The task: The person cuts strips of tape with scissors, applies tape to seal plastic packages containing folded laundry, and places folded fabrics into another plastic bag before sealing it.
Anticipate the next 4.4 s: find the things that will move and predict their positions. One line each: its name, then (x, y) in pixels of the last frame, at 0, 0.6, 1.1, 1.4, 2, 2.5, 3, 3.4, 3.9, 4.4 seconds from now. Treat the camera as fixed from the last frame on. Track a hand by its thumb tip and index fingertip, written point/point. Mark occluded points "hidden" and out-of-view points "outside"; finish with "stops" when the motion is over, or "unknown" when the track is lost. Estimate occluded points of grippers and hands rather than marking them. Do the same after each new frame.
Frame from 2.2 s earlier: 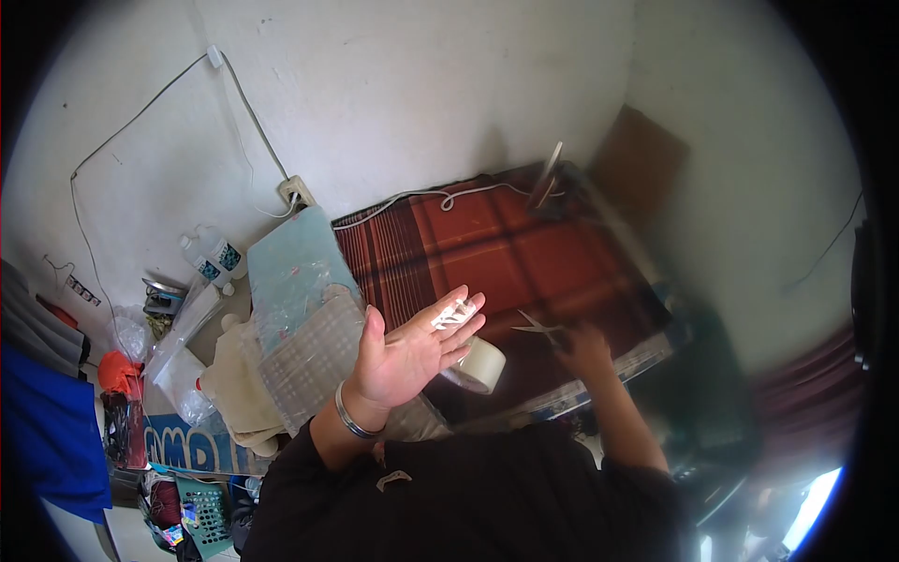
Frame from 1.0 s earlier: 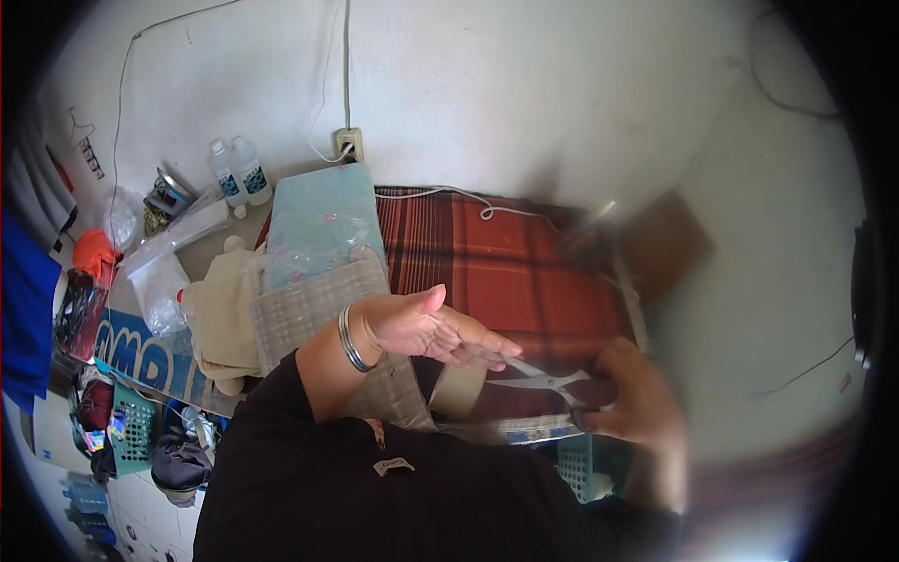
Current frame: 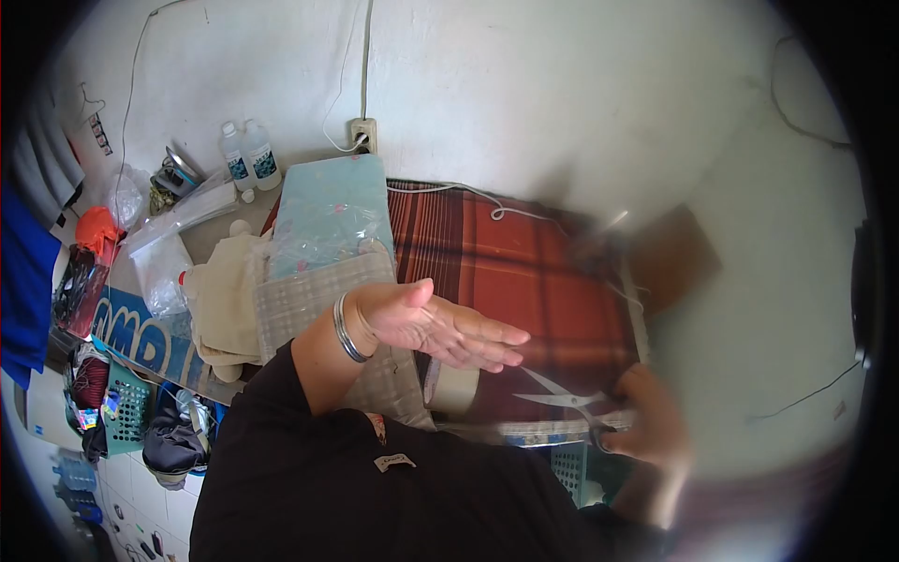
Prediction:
metal scissors with dark handles: (576, 402) (543, 394) (539, 399) (549, 402) (535, 403) (541, 411) (549, 389) (548, 344) stops
roll of clear tape: (460, 405) (465, 412) (474, 414) (461, 404) (478, 425) (494, 416) (484, 374) (547, 378) (578, 398) (563, 379)
right hand: (604, 437)/(620, 400) (576, 430)/(590, 397) (572, 431)/(584, 403) (582, 435)/(592, 391) (569, 436)/(579, 389) (567, 432)/(579, 399) (577, 419)/(588, 377) (556, 351)/(568, 345) (535, 357)/(534, 350) (649, 430)/(644, 435)

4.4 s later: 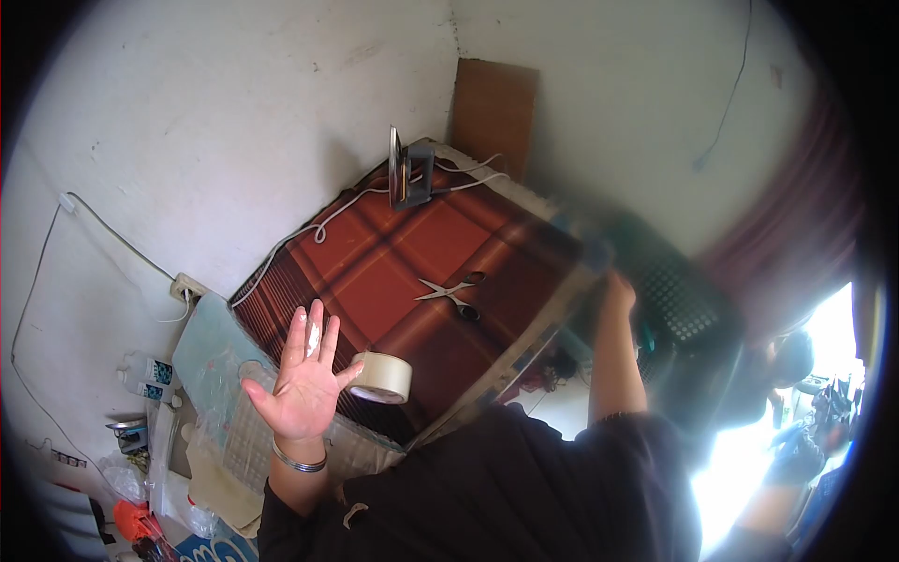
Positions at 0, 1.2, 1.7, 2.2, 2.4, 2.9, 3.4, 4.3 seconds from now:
roll of clear tape: (379, 378) (422, 351) (507, 247) stops
clear plastic bag of folded laundry: (267, 436) (267, 436) (267, 436) (267, 436) (267, 436) (267, 436) (267, 436) (308, 442)
left hand: (233, 387)/(304, 308) (282, 388)/(322, 297) (270, 365)/(340, 303) (383, 389)/(372, 310) (370, 382)/(367, 310) unknown
right hand: (608, 265)/(610, 271) (429, 363)/(428, 350) (444, 287)/(446, 258) (463, 310)/(467, 310) (592, 272)/(592, 276) (593, 276)/(595, 283) (511, 297)/(510, 276) (376, 359)/(375, 333)

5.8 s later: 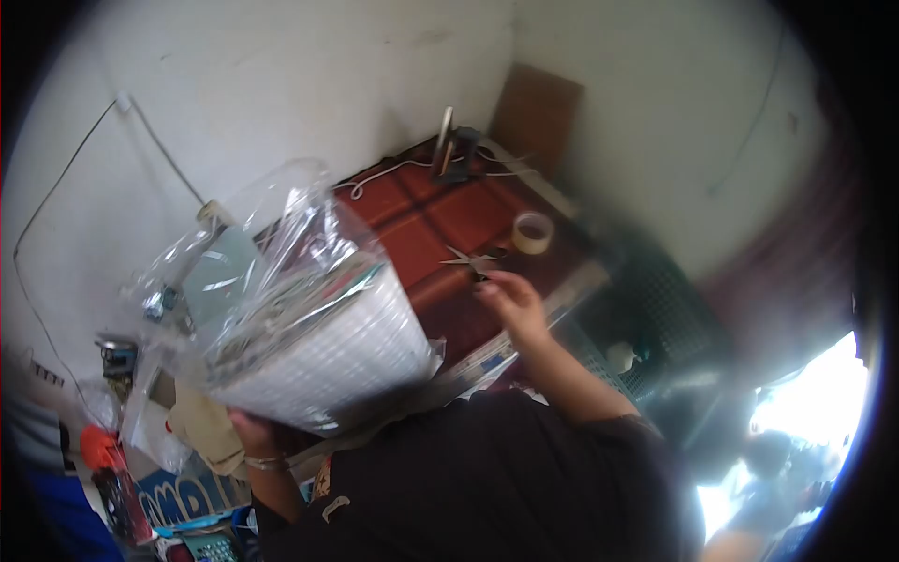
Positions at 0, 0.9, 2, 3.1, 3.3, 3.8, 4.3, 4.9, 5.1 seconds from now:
metal scissors with dark handles: (472, 261) (472, 261) (472, 261) (472, 261) (472, 261) (472, 261) (472, 261) (488, 270) (501, 277)
clear plastic bag of folded laundry: (312, 337) (318, 339) (137, 462) (72, 512) (132, 495) (269, 483) (358, 391) (347, 377) (323, 396)
left hand: (228, 412)/(241, 373) (217, 424)/(208, 370) (153, 423)/(115, 367) (90, 415)/(79, 429) (85, 407)/(76, 420) (333, 272)/(277, 145) (347, 241)/(336, 230) (339, 267)/(331, 256) (336, 266)/(326, 261)
right hand: (485, 292)/(491, 272) (594, 288)/(599, 304) (417, 248)/(413, 224) (402, 323)/(385, 73) (408, 251)/(391, 229) (372, 151)/(364, 150) (456, 192)/(444, 180) (501, 281)/(505, 267) (521, 291)/(521, 275)

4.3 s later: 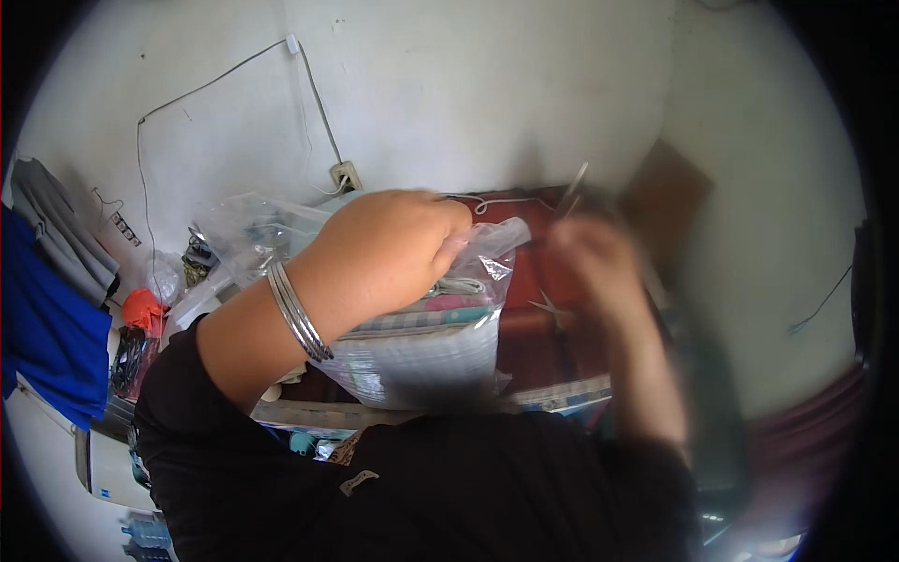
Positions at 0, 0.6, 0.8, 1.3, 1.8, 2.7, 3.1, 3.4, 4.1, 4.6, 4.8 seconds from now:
metal scissors with dark handles: (553, 311) (570, 326) (579, 337) (599, 287) (591, 298) (586, 299) (601, 312) (594, 313) (555, 318) (538, 329) (542, 338)
clear plastic bag of folded laundry: (419, 344) (423, 340) (412, 346) (409, 357) (407, 374) (416, 375) (414, 384) (417, 386) (387, 377) (372, 383) (370, 388)
clear plastic offcut: hidden hidden hidden hidden hidden hidden hidden hidden (505, 271) (480, 283) (480, 317)
left hand: (460, 241)/(454, 229) (445, 258)/(442, 247) (442, 257)/(437, 249) (448, 255)/(438, 256) (447, 278)/(435, 275) (495, 277)/(488, 252) (506, 276)/(491, 276) (501, 287)/(487, 281) (449, 293)/(444, 268) (385, 295)/(379, 292) (399, 304)/(387, 298)
right hand: (563, 240)/(557, 226) (576, 341)/(585, 329) (590, 357)/(596, 343) (628, 338)/(634, 275) (604, 331)/(603, 273) (619, 319)/(622, 294) (613, 332)/(615, 287) (596, 335)/(602, 293) (565, 334)/(569, 305) (543, 336)/(535, 302) (547, 344)/(546, 301)

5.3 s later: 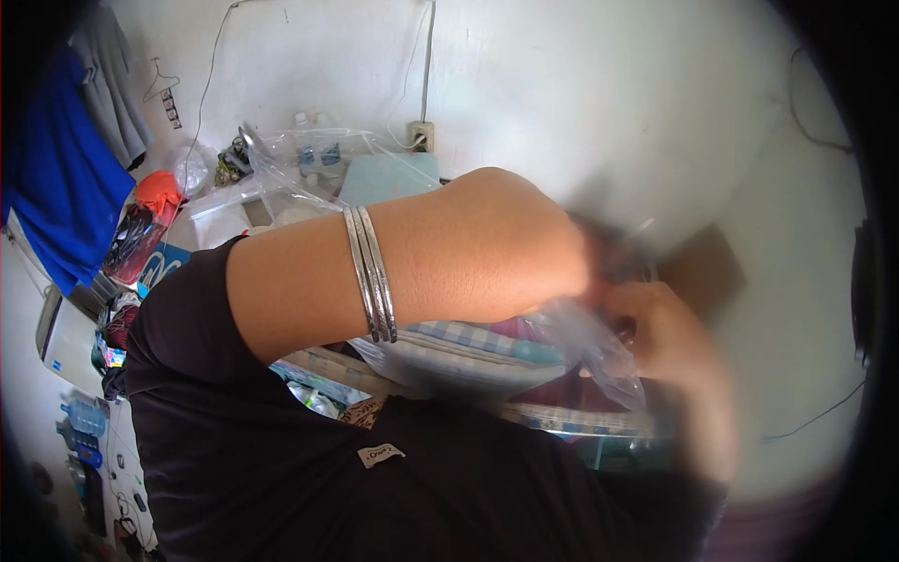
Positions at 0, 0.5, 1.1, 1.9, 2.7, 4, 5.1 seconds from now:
metal scissors with dark handles: (596, 362) (545, 361) (509, 317) hidden hidden hidden (544, 264)
clear plastic bag of folded laundry: (461, 358) (457, 361) (427, 317) (405, 331) (377, 326) (390, 304) (390, 304)
clear plastic offcut: (597, 348) (593, 360) (496, 269) (444, 341) (434, 342) (326, 145) (265, 209)
left hand: (524, 290)/(519, 281) (526, 294)/(518, 288) (441, 237)/(448, 201) (420, 248)/(414, 240) (460, 221)/(453, 212) (355, 151)/(377, 148) (289, 205)/(306, 207)
right hand: (601, 366)/(618, 330) (541, 351)/(536, 316) (536, 322)/(542, 283) (486, 311)/(490, 275) (398, 308)/(399, 261) (645, 219)/(626, 219) (558, 291)/(532, 289)

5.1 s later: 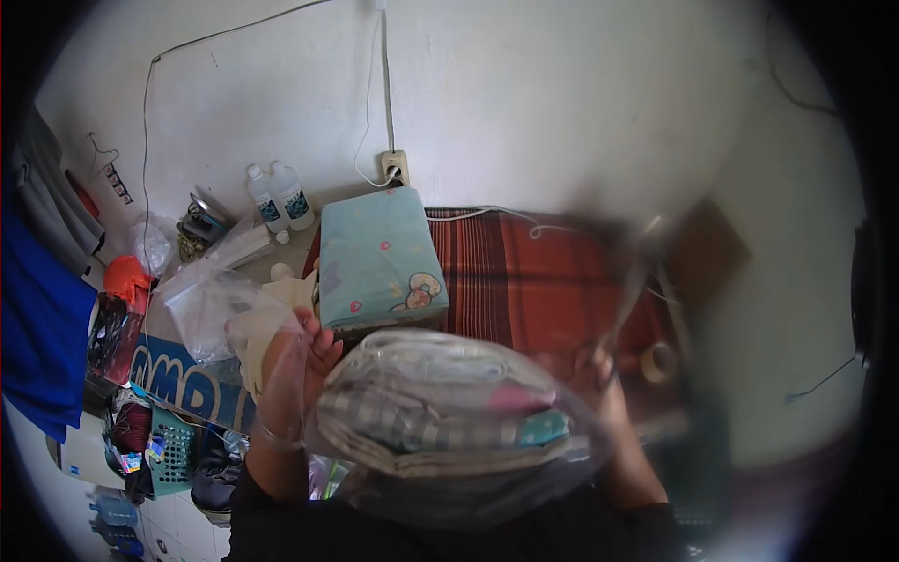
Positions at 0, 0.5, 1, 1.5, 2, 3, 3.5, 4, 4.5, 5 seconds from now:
metal scissors with dark handles: (607, 348) (574, 370) stops
clear plastic offcut: (253, 330) (441, 285) (573, 323) (558, 324) (521, 283) (498, 327) (526, 337) (554, 348) (705, 406) hidden
left hand: (281, 319)/(301, 314) (471, 288)/(472, 310) (508, 361)/(496, 385) (461, 348)/(460, 350) (530, 308)/(534, 244) (491, 338)/(499, 266) (519, 361)/(554, 290) (522, 348)/(521, 338) (411, 390)/(418, 372) (391, 452)/(393, 444)
right hand: (611, 356)/(579, 353) (544, 337)/(532, 306) (655, 264)/(645, 267) (694, 261)/(684, 272) (554, 248)/(551, 200) (512, 338)/(503, 336) (530, 324)/(537, 303) (581, 360)/(603, 356) (703, 435)/(699, 440) (588, 402)/(580, 393)

